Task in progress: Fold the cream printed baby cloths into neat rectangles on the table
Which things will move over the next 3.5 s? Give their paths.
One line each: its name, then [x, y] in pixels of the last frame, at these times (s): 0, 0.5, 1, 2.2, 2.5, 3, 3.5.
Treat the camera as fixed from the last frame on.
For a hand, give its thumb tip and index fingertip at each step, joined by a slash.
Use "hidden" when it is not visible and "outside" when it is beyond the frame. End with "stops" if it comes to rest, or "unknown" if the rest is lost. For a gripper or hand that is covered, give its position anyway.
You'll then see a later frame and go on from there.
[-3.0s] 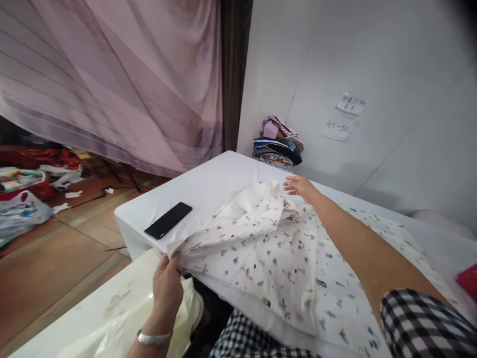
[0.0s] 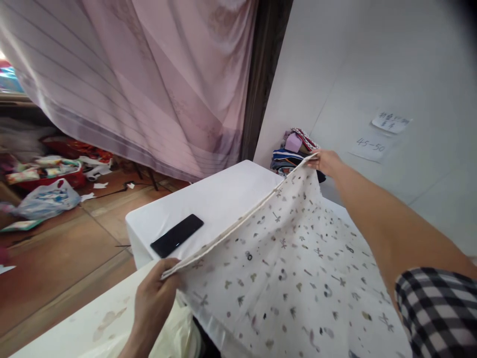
cream printed baby cloth: [306, 273] [279, 267] [268, 266] [339, 296] [327, 289] [321, 283] [316, 270]
left hand: [175, 275]/[179, 267] [189, 260]/[190, 256] [188, 255]/[188, 255] [223, 231]/[216, 224] [287, 224]/[280, 219] [296, 219]/[293, 218] [296, 210]/[293, 209]
right hand: [313, 156]/[310, 153] [287, 160]/[286, 155] [273, 177]/[275, 172] [367, 280]/[356, 273] [353, 243]/[354, 248] [338, 239]/[339, 236] unknown

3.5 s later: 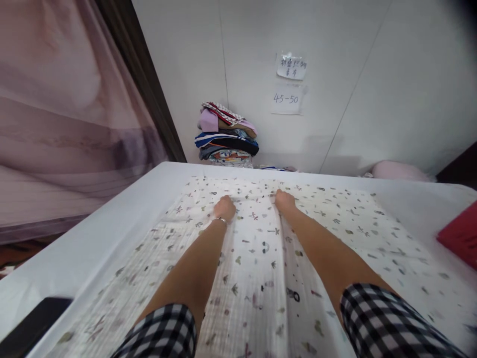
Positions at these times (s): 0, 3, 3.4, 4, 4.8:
cream printed baby cloth: [268, 254] [293, 262] [296, 270] [300, 278] [303, 280]
left hand: [230, 203]/[229, 201] outside/[164, 323] outside/[134, 321] outside outside

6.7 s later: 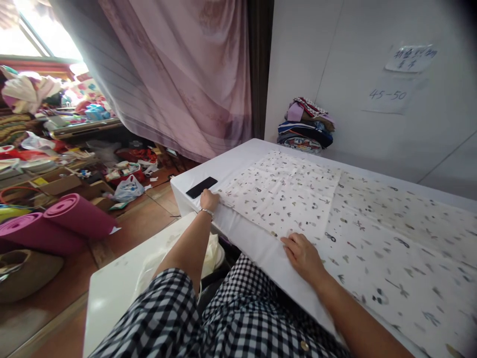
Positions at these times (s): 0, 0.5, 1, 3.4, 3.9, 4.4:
cream printed baby cloth: [333, 207] [334, 205] [334, 205] [322, 201] [319, 203] hidden
right hand: [286, 245]/[281, 241] [291, 248]/[283, 241] [290, 250]/[281, 250] outside outside [393, 287]/[384, 281]

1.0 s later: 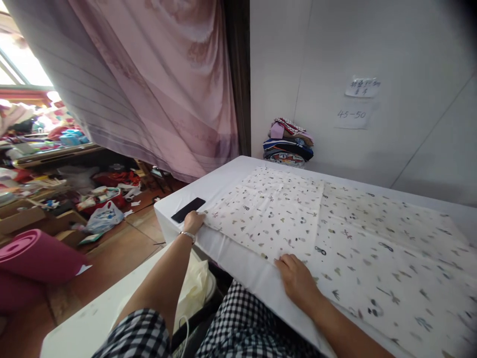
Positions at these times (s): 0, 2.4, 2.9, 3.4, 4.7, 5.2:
cream printed baby cloth: [322, 217] [311, 213] [309, 215] hidden [425, 268] [403, 261]
right hand: [285, 270]/[276, 271] outside outside [388, 297]/[379, 292] outside outside

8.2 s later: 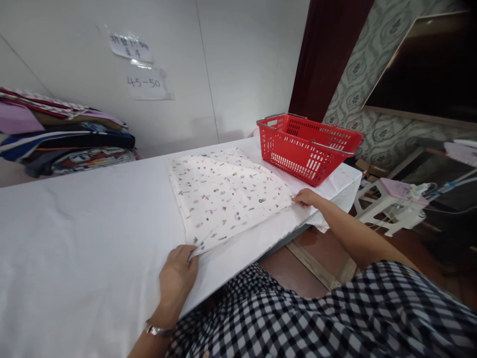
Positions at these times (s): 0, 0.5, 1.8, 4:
cream printed baby cloth: [224, 190] [224, 192] [196, 152] [147, 235]
left hand: [192, 255]/[196, 249] [193, 255]/[195, 248] [75, 106]/[100, 129] unknown
right hand: [290, 201]/[295, 203] [289, 202]/[293, 202] [254, 109]/[254, 117] [233, 190]/[233, 191]

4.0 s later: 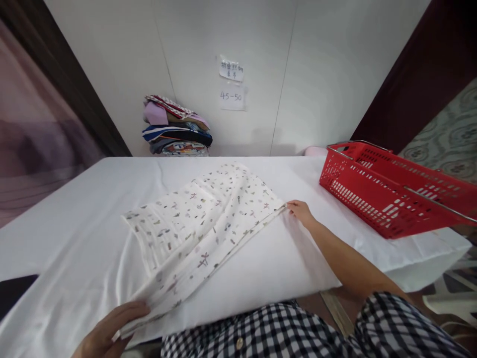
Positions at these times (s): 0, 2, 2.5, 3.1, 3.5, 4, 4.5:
cream printed baby cloth: [209, 221] [206, 218] [221, 224] [221, 114] [231, 192] [232, 202] [232, 203]
right hand: [287, 206]/[285, 207] [293, 189]/[295, 189] [327, 200]/[325, 198] [326, 102]/[328, 92] [305, 201]/[303, 198] [304, 222]/[301, 221] [262, 232]/[256, 230]

